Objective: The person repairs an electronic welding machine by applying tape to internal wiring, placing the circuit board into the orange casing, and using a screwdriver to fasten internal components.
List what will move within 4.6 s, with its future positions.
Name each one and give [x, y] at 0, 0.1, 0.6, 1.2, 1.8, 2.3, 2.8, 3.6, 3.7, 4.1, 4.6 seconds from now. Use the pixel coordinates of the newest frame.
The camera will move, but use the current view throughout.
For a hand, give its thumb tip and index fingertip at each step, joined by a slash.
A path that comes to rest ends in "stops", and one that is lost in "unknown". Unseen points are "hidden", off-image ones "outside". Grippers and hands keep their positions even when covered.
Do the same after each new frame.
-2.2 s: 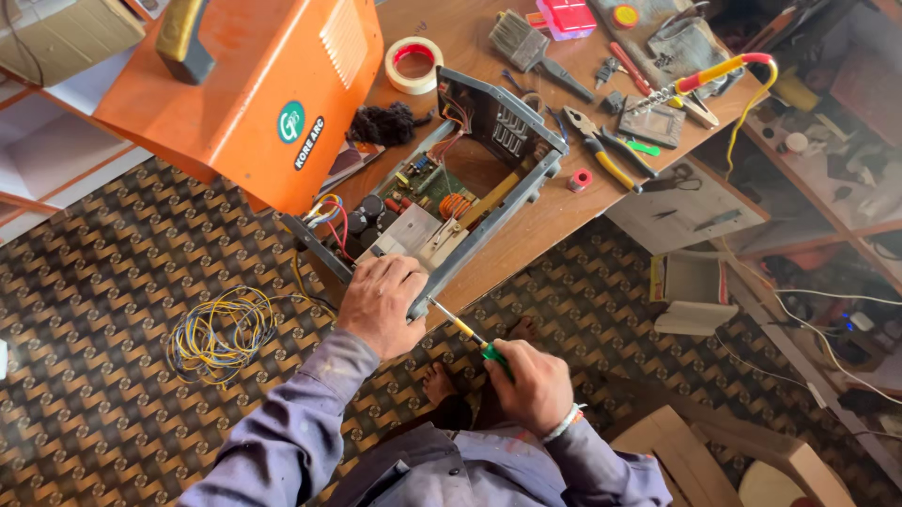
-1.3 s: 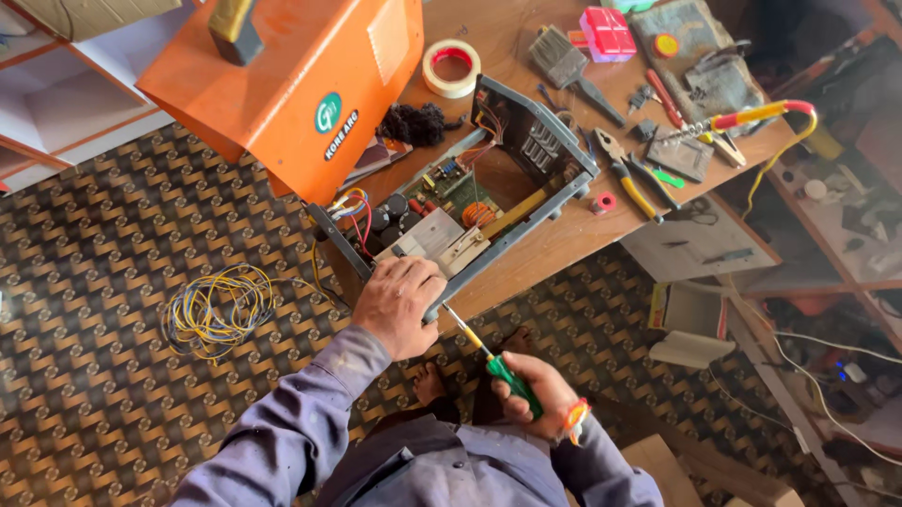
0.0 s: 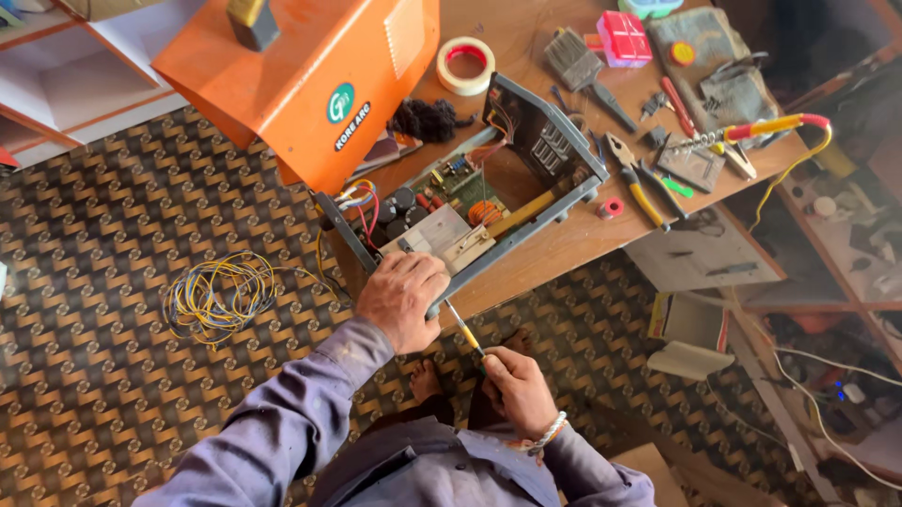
green-handled screwdriver: [478, 348] [479, 348] [530, 361] [615, 271] [645, 200] [622, 190] [625, 191] [649, 205] [651, 205] [633, 195] [632, 191]
welder chassis with circuit board: [462, 203] [465, 206] [468, 205] [459, 212] [469, 236] [482, 248] [476, 253] [469, 252] [470, 251] [466, 247] [466, 244]
left hand: [431, 316]/[442, 282] [432, 317]/[442, 284] [485, 259]/[485, 251] [492, 257]/[479, 252] [406, 268]/[405, 269] [327, 308]/[326, 305] [359, 316]/[358, 312] [363, 267]/[319, 252] [360, 273]/[320, 254] [357, 271]/[316, 259] [346, 285]/[333, 272]
right hand: [487, 355]/[477, 365] [492, 359]/[479, 363] [537, 376]/[534, 367] [623, 294]/[618, 285] [625, 234]/[638, 219] [602, 219]/[623, 217] [600, 216]/[622, 218] [626, 231]/[643, 236] [628, 233]/[642, 236] [609, 220]/[624, 223] [605, 213]/[620, 218]

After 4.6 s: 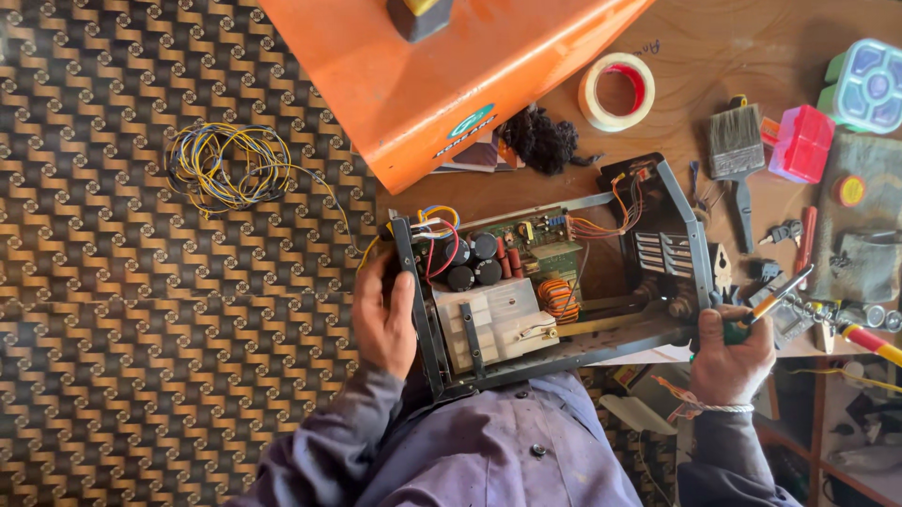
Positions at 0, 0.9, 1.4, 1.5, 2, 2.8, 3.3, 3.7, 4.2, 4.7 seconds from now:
green-handled screwdriver: [758, 313] [764, 318] [759, 313] [760, 317] [766, 318] [789, 278] [777, 208] [804, 214] stops
welder chassis with circuit board: [552, 284] [563, 290] [548, 291] [546, 291] [551, 290] [557, 286] [557, 286] [557, 286] [558, 288] [597, 287]
left hand: [407, 276]/[395, 250] [447, 333]/[410, 273] [422, 315]/[393, 272] [413, 321]/[394, 285] [484, 360]/[455, 367] [476, 351]/[464, 345] [494, 459]/[499, 445] [422, 380]/[433, 359] [381, 314]/[378, 276] [400, 321]/[420, 285]
right hand: [706, 308]/[719, 321] [712, 318]/[724, 332] [709, 310]/[719, 320] [708, 316]/[723, 323] [711, 315]/[725, 323] [773, 299]/[799, 281] [769, 234]/[774, 213] [720, 201]/[717, 189] [712, 208]/[666, 223] [776, 308]/[746, 282]

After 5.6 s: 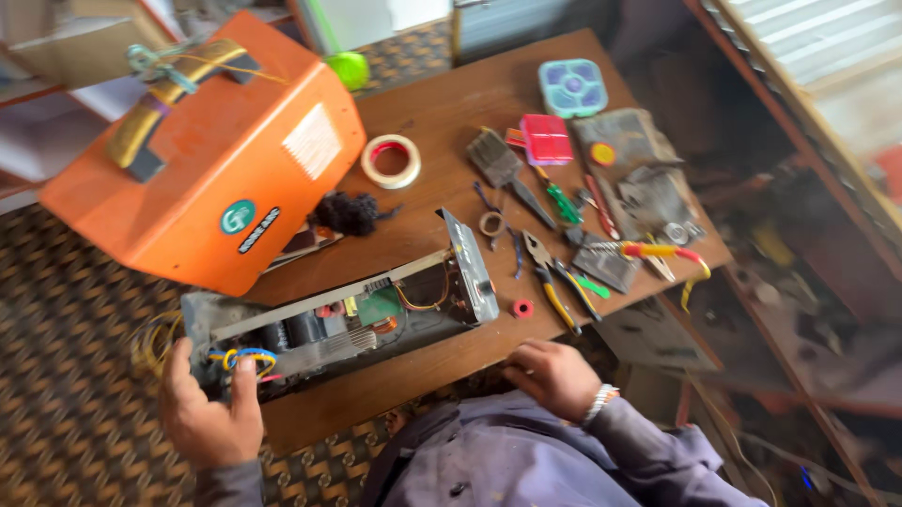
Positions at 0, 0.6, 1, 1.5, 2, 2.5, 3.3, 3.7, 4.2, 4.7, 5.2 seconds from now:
welder chassis with circuit board: [345, 317] [354, 313] [353, 311] [333, 342] [306, 343] [332, 337] [470, 270] stops
orange welder casing with handle: [209, 162] [209, 162] [209, 162] [209, 162] [209, 162] [209, 162] [137, 141] [72, 184] [194, 388] [241, 329] [331, 317]
left hand: [249, 360]/[187, 345] [243, 361]/[184, 350] [244, 352]/[183, 337] [242, 355]/[193, 324] [209, 345]/[174, 320] [184, 273]/[140, 249] [115, 99]/[64, 66] outside [24, 454]/outside [179, 377]/[111, 345] [316, 327]/[277, 308]
right hand: [509, 380]/[513, 372] [541, 349]/[544, 344] [526, 350]/[525, 337] [476, 347]/[485, 261] [498, 335]/[481, 267] [491, 337]/[483, 265] [511, 348]/[535, 286] [530, 284]/[551, 217] [464, 416]/[457, 389] [460, 349]/[477, 327] [503, 328]/[515, 300]

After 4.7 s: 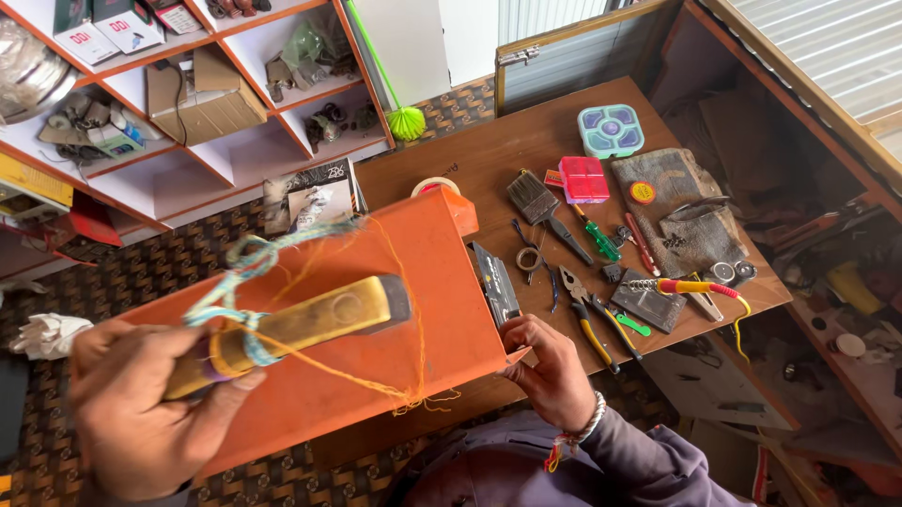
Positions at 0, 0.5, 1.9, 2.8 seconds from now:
orange welder casing with handle: [303, 338] [375, 335] [452, 343] [426, 395]
left hand: [257, 370]/[211, 340] [364, 340]/[333, 322] [372, 428]/[365, 418] [317, 439]/[317, 455]
right hand: [490, 369]/[507, 349] [534, 355]/[545, 328] [549, 346]/[538, 328] [514, 295]/[490, 307]

